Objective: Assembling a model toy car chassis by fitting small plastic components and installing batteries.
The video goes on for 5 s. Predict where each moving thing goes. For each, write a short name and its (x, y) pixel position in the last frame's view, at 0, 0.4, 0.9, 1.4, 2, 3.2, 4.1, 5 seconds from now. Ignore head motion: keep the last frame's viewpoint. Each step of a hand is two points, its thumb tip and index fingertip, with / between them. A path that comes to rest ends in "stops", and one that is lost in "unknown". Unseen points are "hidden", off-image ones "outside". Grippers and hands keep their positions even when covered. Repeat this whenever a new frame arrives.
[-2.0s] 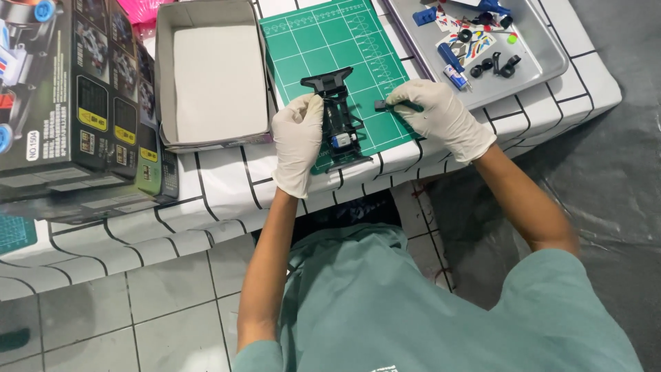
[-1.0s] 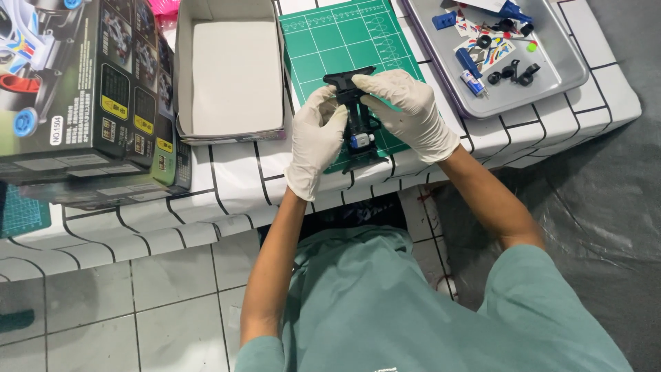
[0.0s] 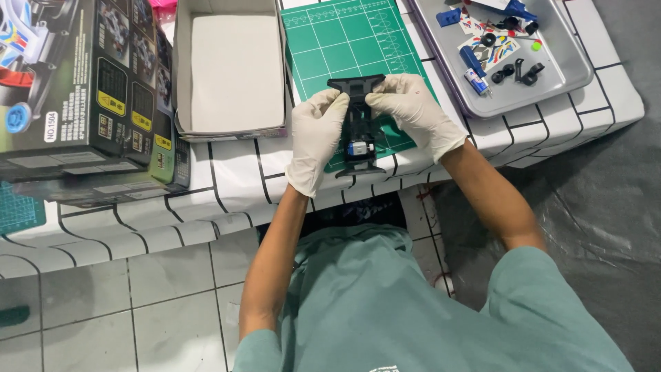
black toy car chassis: (357, 124) (358, 124) (360, 126) (361, 123) (367, 119) (356, 108) stops
small black gear cover: (357, 99) (358, 99) (359, 103) (359, 96) (360, 97) (348, 85) (355, 88) (355, 88)
left hand: (349, 96)/(344, 92) (349, 97)/(347, 92) (346, 102)/(346, 98) (349, 95)/(351, 94) (329, 87)/(343, 90) (343, 91)/(342, 106) (344, 93)/(343, 96) (341, 94)/(341, 103)
right hand: (359, 100)/(367, 97) (362, 100)/(366, 97) (365, 100)/(368, 98) (365, 95)/(369, 93) (368, 93)/(375, 95) (546, 79)/(526, 50) (532, 66)/(514, 57) (520, 68)/(509, 52)

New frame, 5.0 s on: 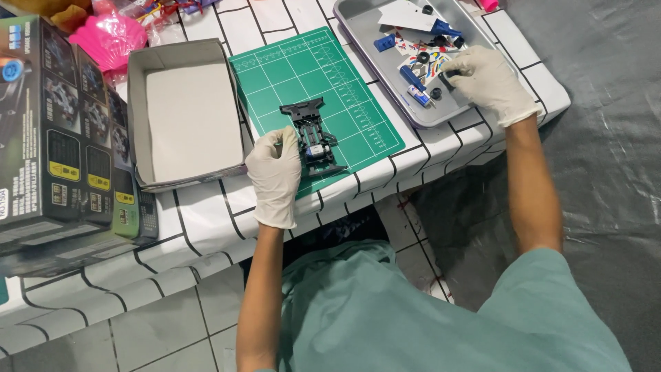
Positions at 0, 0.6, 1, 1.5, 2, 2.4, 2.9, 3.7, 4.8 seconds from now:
black ring tire: hidden hidden hidden hidden hidden (421, 59) (366, 99) hidden (363, 113)
small black wheel hub: hidden hidden hidden hidden hidden hidden (368, 83) hidden (385, 116)
right hand: (450, 82)/(437, 70) (437, 96)/(424, 90) (436, 88)/(424, 79) (340, 127)/(328, 123) (357, 117)/(346, 88) (425, 59)/(416, 53) (377, 81)/(364, 78) (384, 98)/(364, 99) (439, 41)/(441, 48)

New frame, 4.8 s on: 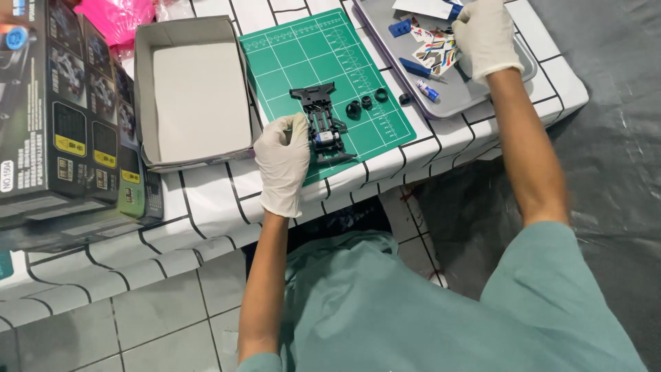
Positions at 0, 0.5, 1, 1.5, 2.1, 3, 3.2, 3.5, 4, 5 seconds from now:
black wheel with tire: (353, 110) (353, 110) (353, 110) (341, 115) (325, 123) (325, 124) (326, 125) (330, 117) (330, 127) (329, 130)
black toy wheel: (367, 102) (367, 102) (367, 104) hidden hidden hidden hidden (315, 115) hidden hidden
left hand: (300, 117)/(304, 123) (303, 119)/(300, 122) (302, 119)/(299, 122) (317, 120)/(313, 111) (320, 126)/(312, 108) (322, 127)/(317, 115) (323, 128)/(317, 119) (320, 123)/(310, 103) (331, 131)/(312, 104) (330, 132)/(310, 108)
right hand: (458, 27)/(459, 35) (377, 128)/(369, 115) (366, 107)/(354, 96) (317, 128)/(312, 111) (318, 130)/(320, 107) (317, 132)/(318, 110) (318, 132)/(319, 110) (317, 127)/(322, 100) (314, 134)/(316, 112) (312, 135)/(313, 121)

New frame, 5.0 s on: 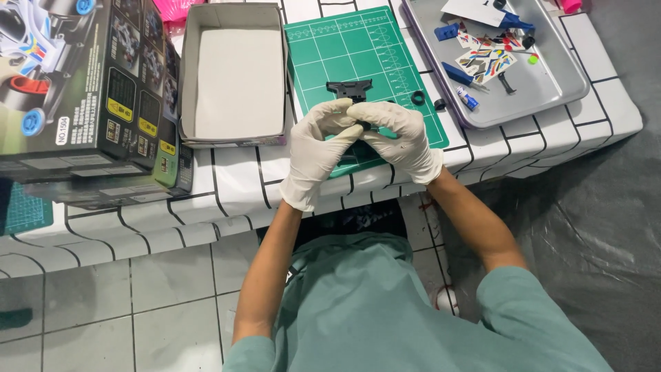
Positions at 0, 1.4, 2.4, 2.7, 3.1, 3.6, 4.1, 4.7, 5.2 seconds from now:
black wheel with tire: (364, 124) (387, 110) (378, 93) stops
left hand: (365, 126)/(348, 100) (323, 106)/(334, 100) (325, 101)/(339, 101) stops
right hand: (347, 127)/(350, 113) (402, 83)/(400, 68) (386, 106)/(379, 89) (393, 104)/(380, 89) (391, 106)/(378, 93) (389, 115)/(376, 107) (376, 112)/(370, 102) (385, 115)/(377, 100) (382, 116)/(372, 104)

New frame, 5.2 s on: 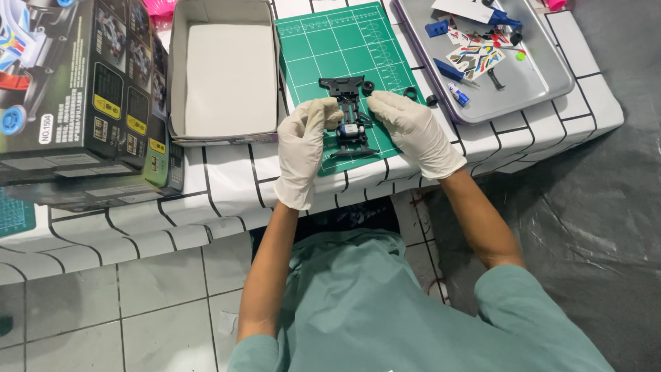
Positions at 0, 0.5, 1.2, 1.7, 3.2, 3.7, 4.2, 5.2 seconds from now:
right hand: (375, 112)/(365, 100) (378, 119)/(366, 105) (380, 120)/(368, 103) (380, 119)/(372, 106) (482, 42)/(469, 43) (458, 43)/(463, 21) (480, 36)/(476, 35) (457, 53)/(449, 53)

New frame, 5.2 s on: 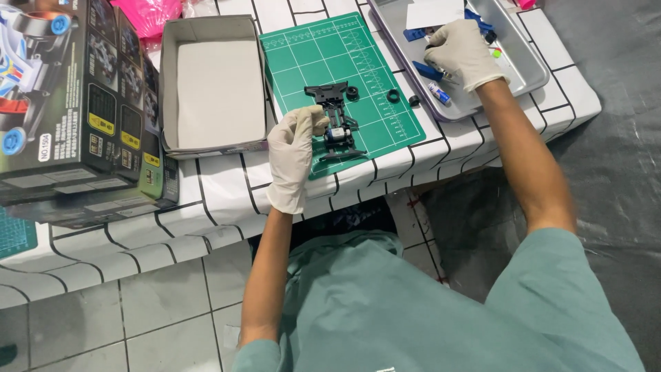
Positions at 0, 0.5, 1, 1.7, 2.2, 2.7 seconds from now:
left hand: (307, 113)/(320, 109) (329, 122)/(321, 101) (319, 117)/(309, 111) (331, 116)/(323, 105) stops
right hand: (432, 58)/(425, 58) (347, 110)/(338, 84) (350, 102)/(332, 83) (325, 123)/(322, 110) (334, 121)/(329, 117) (335, 122)/(325, 121)

